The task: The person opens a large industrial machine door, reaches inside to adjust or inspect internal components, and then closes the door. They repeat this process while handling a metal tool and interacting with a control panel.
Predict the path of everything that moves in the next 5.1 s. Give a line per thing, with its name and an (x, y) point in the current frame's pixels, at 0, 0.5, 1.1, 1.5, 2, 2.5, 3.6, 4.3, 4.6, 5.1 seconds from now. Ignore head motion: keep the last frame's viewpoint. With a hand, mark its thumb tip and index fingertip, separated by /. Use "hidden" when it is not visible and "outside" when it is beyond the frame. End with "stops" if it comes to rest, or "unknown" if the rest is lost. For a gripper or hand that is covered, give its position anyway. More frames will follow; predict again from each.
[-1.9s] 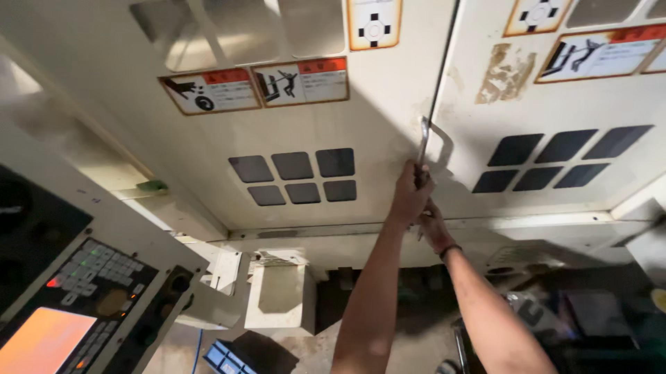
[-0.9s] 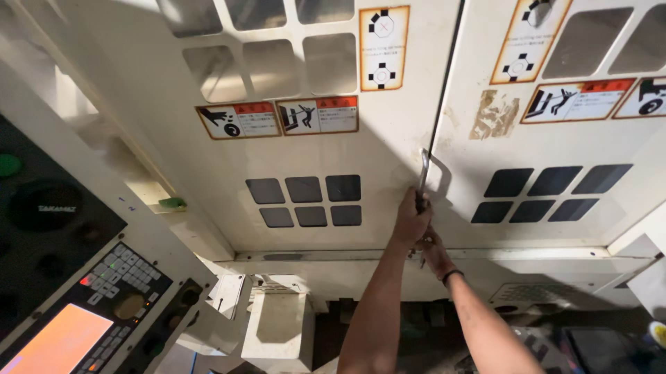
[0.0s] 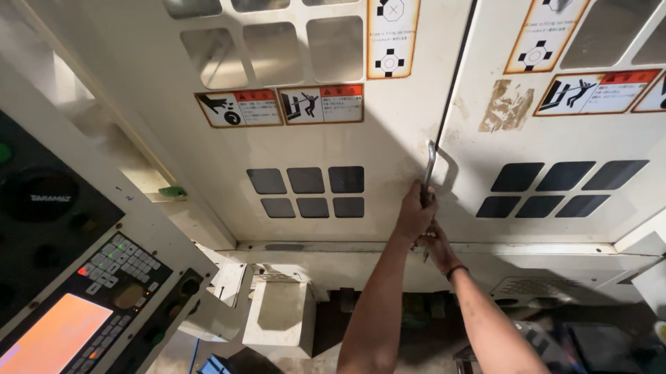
cream sliding machine door with tape residue and paper sheet: (557, 135) (556, 132) (561, 134) (562, 133) (563, 133) (563, 133) (569, 133) stops

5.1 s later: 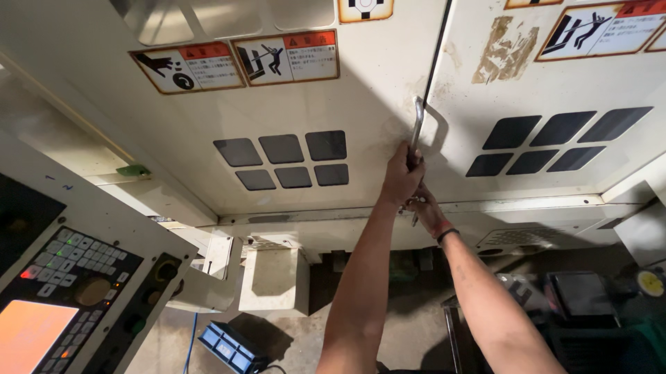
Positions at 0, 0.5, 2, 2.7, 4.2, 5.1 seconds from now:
cream sliding machine door with windows and warning labels: (272, 100) (271, 101) (271, 102) (268, 106) (271, 102) (259, 113)

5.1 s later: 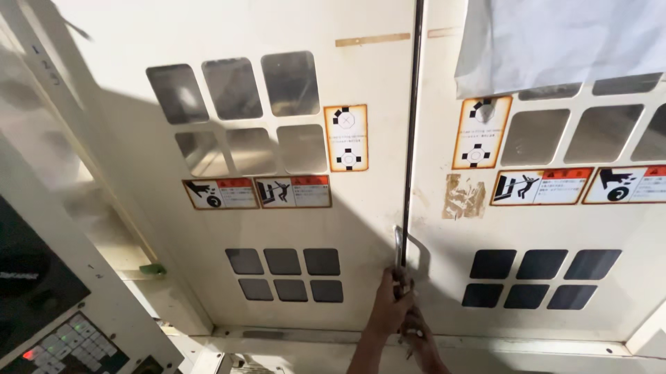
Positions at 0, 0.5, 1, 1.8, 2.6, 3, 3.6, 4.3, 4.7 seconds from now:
cream sliding machine door with windows and warning labels: (279, 220) (272, 221) (279, 216) (299, 242) (303, 212) (276, 215) (233, 212) (200, 201) (191, 184)
cream sliding machine door with tape residue and paper sheet: (536, 222) (535, 213) (536, 222) (536, 295) (541, 245) (547, 253) (602, 319) hidden hidden
slim steel shaft: (410, 348) (411, 347) (411, 346) (421, 337) (422, 339) (446, 348) (560, 371) (427, 337) (359, 320)
left hand: (414, 292)/(404, 274) (413, 292)/(403, 271) (414, 290)/(405, 269) (428, 282)/(415, 255) (424, 288)/(416, 265) (390, 283)/(383, 275) (298, 259)/(287, 251) (248, 230)/(236, 238) (247, 229)/(234, 235)
right hand: (402, 325)/(401, 299) (396, 299)/(396, 271) (403, 327)/(408, 300) (415, 329)/(408, 319) (417, 332)/(410, 318) (438, 341)/(432, 333) (567, 361)/(564, 350) outside (351, 317)/(347, 314)

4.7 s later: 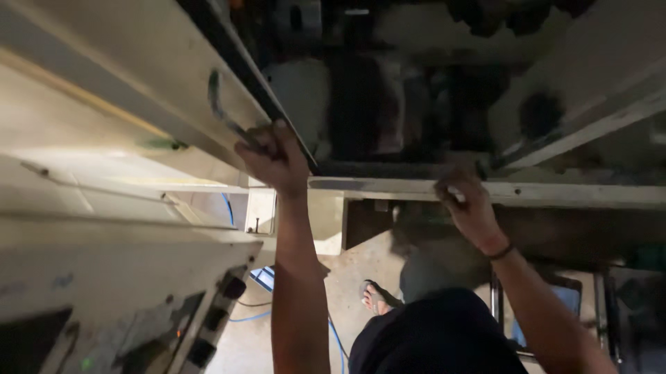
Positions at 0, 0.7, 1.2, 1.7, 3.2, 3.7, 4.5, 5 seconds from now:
cream sliding machine door with windows and warning labels: (140, 73) (141, 127) (108, 151) (118, 155) (232, 64) (293, 40) (250, 91) (261, 143)
slim steel shaft: (456, 194) hidden hidden (406, 51) hidden hidden hidden hidden
slim steel shaft: (356, 12) (388, 49) (432, 63) (442, 70) hidden hidden hidden (631, 277)
left hand: (278, 122)/(262, 137) (292, 151)/(276, 170) (288, 153)/(271, 166) (297, 148)/(278, 171) (343, 126)/(325, 140) (385, 118)/(364, 128) (350, 176)/(324, 181) unknown
right hand: (443, 191)/(438, 188) (393, 62)/(387, 63) (438, 71)/(426, 79) (459, 68)/(443, 63) (444, 77)/(452, 70) (448, 83)/(453, 79) (424, 73)/(426, 72) (584, 280)/(585, 275)

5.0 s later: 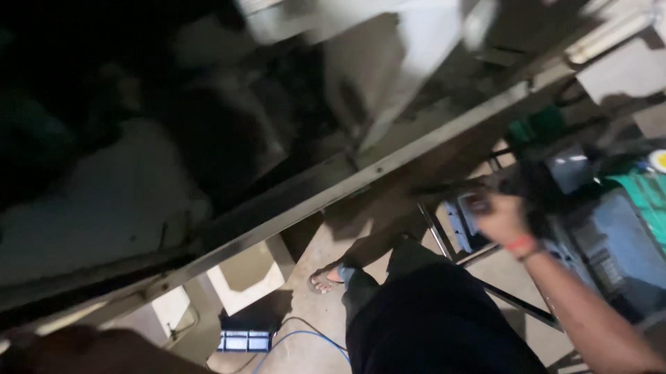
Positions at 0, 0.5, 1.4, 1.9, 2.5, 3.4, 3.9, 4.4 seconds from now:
cream sliding machine door with windows and warning labels: (60, 286) (125, 271) hidden hidden hidden hidden hidden hidden
slim steel shaft: (479, 205) (657, 222) (642, 226) outside (570, 157) outside outside hidden
slim steel shaft: hidden hidden outside hidden hidden outside (363, 25) outside
slim steel shaft: hidden hidden hidden hidden (597, 139) outside (660, 46) outside
right hand: (470, 203)/(470, 198) (641, 203)/(652, 215) (612, 216)/(632, 220) outside/(660, 235) (566, 155)/(571, 133) (660, 2)/outside (634, 30)/(649, 26) (648, 35)/(663, 39)

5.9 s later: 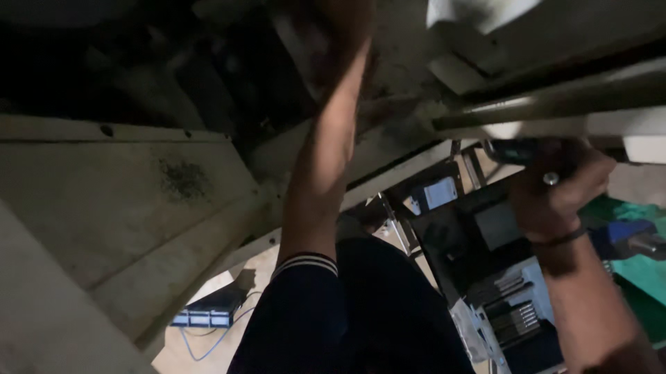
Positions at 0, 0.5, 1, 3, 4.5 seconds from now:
cream sliding machine door with windows and warning labels: hidden hidden hidden (82, 289) (16, 262)
cream sliding machine door with tape residue and paper sheet: (583, 125) (583, 125) (583, 125) hidden (282, 178)
slim steel shaft: hidden hidden hidden outside (193, 272)
slim steel shaft: (551, 179) (551, 128) (535, 123) hidden (311, 208)
right hand: (550, 148)/(556, 157) (558, 98)/(579, 91) (531, 92)/(550, 93) (427, 49)/(427, 45) (309, 214)/(309, 191)

